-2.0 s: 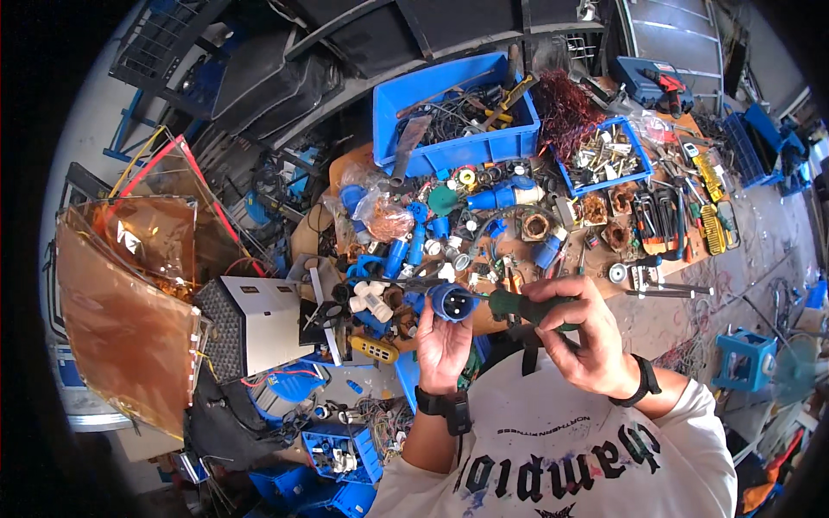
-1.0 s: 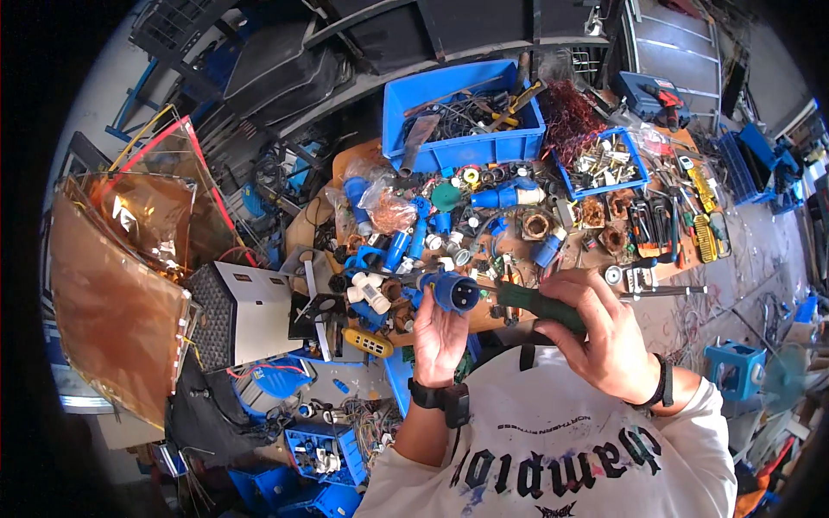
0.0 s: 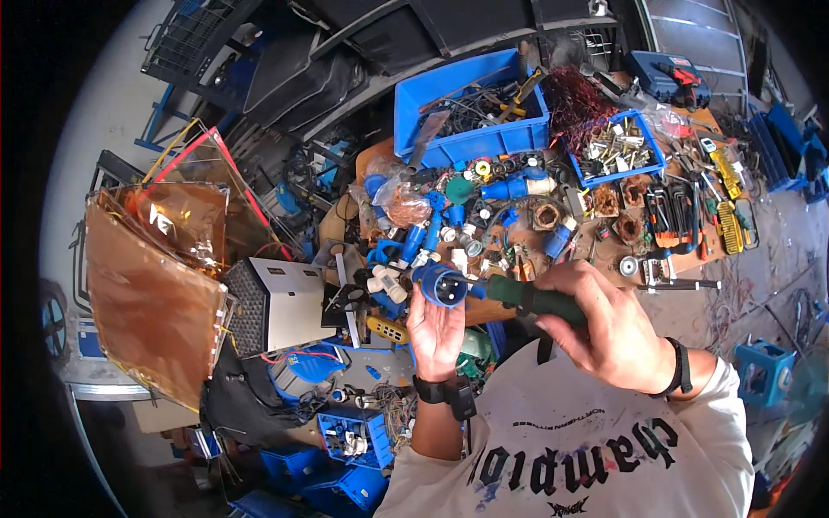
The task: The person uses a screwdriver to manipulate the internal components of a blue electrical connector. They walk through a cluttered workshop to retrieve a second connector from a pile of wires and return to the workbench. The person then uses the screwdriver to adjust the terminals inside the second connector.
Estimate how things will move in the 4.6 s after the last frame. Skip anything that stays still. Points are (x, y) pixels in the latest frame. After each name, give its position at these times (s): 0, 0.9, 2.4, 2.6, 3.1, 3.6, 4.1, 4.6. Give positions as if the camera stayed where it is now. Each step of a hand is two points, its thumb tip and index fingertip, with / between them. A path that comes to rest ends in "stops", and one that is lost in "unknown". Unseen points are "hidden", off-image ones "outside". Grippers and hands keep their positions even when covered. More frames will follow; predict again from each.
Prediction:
green-handled screwdriver: (526, 297) (545, 295) (534, 297) (534, 293) (539, 301) (541, 297) (535, 292) (542, 285)
right hand: (547, 329)/(549, 289) (566, 331)/(565, 289) (549, 336)/(557, 288) (549, 333)/(557, 287) (560, 334)/(555, 311) (564, 327)/(566, 314) (556, 323)/(562, 309) (567, 313)/(579, 297)

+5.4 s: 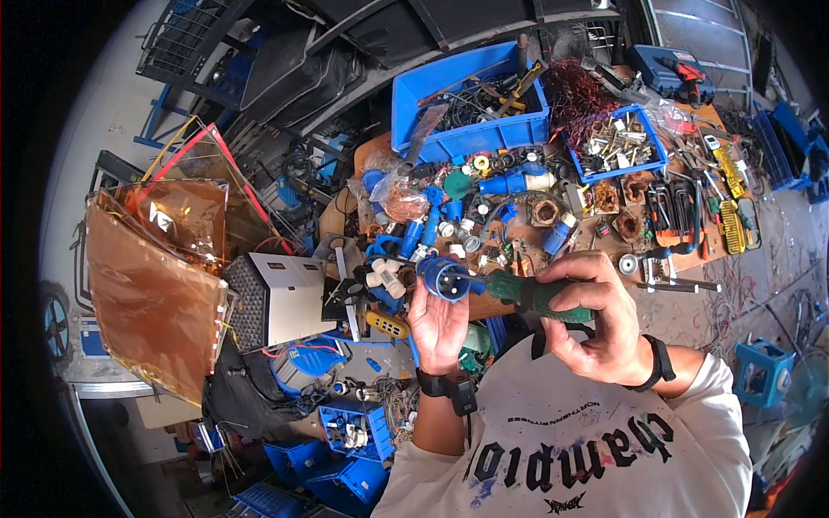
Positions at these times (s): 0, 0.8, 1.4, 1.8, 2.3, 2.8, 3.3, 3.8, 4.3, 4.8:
green-handled screwdriver: (527, 293) (528, 285) (520, 296) (528, 285) (528, 277) (534, 281) (536, 272) (537, 286) (533, 291) (509, 307)
right hand: (551, 318)/(561, 301) (554, 312)/(554, 280) (546, 328)/(529, 302) (529, 326)/(541, 280) (536, 321)/(543, 262) (549, 319)/(548, 283) (548, 317)/(553, 264) (557, 316)/(546, 296) (561, 317)/(556, 301) (534, 332)/(535, 321)

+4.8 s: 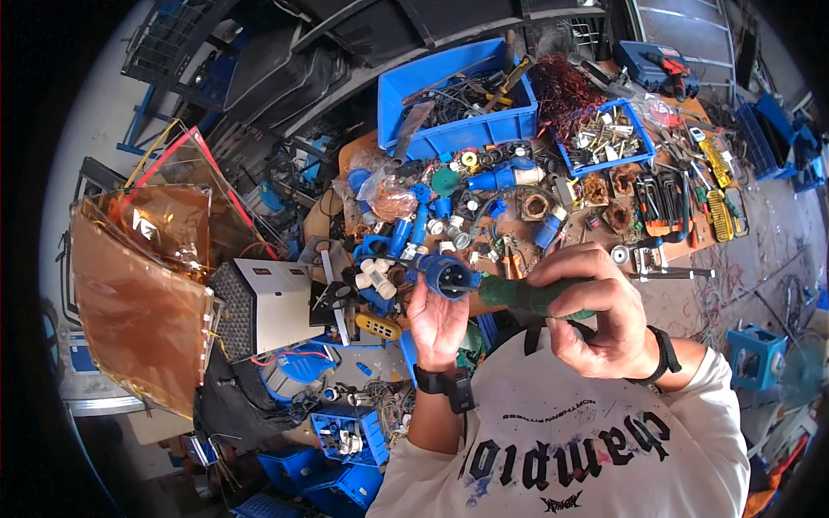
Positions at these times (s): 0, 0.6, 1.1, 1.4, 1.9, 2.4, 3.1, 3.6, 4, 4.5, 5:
blue three-pin industrial plug: (444, 276) (438, 276) (430, 271) (440, 270) (449, 278) (478, 284) (512, 282) (527, 273) stops
green-handled screwdriver: (525, 295) (496, 302) (481, 305) (477, 312) (493, 320) (597, 301) (650, 287) (662, 279) (662, 281) (662, 274) (668, 269)
left hand: (416, 275)/(433, 256) (408, 274)/(424, 256) (399, 268)/(422, 249) (411, 264)/(437, 250) (416, 276)/(436, 259) (445, 287)/(463, 264) (479, 285)/(495, 263) (492, 275)/(512, 255) (490, 276)/(508, 255) (492, 273)/(510, 252) (491, 272)/(503, 248)
right hand: (551, 319)/(554, 307) (523, 335)/(521, 327) (506, 336)/(505, 327) (498, 344)/(488, 341) (519, 347)/(510, 349) (614, 323)/(627, 313) (665, 310)/(685, 298) (674, 302)/(693, 289) (672, 303)/(691, 290) (673, 295)/(690, 280) (679, 290)/(697, 276)

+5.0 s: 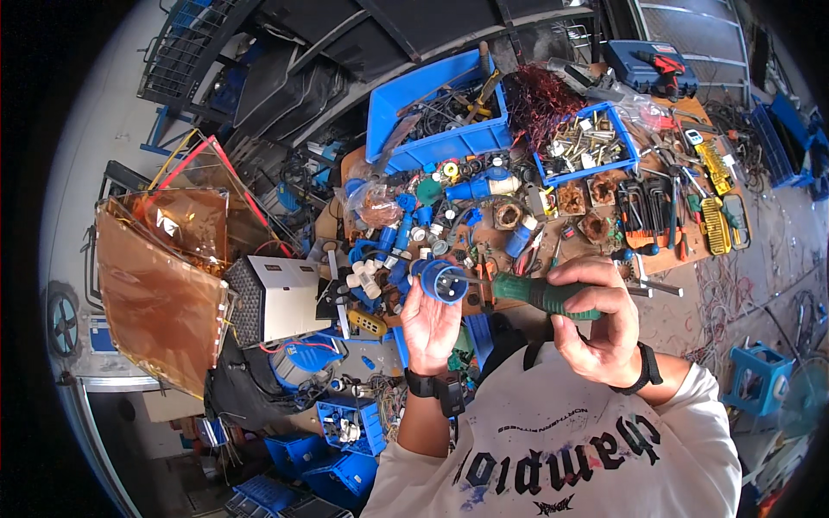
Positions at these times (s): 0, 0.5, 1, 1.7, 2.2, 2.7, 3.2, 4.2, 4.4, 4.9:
right hand: (555, 315)/(571, 303) (554, 320)/(570, 305) (558, 313)/(574, 298) (551, 313)/(564, 274) (548, 323)/(555, 289) (552, 323)/(556, 295) (540, 339)/(552, 295) (552, 298)/(554, 263) (556, 298)/(562, 264) (543, 313)/(551, 281)

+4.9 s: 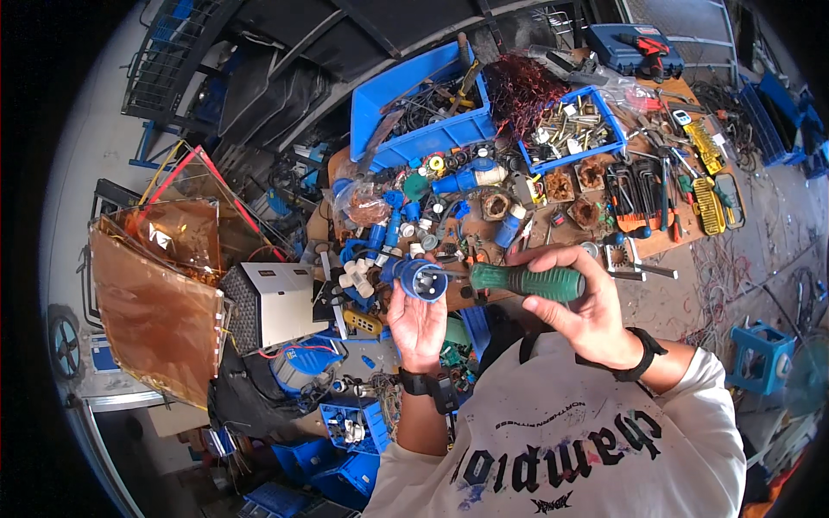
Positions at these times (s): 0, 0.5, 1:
green-handled screwdriver: (514, 280) (521, 280) (512, 298)
right hand: (528, 303)/(534, 269) (536, 299)/(544, 267) (523, 328)/(537, 294)

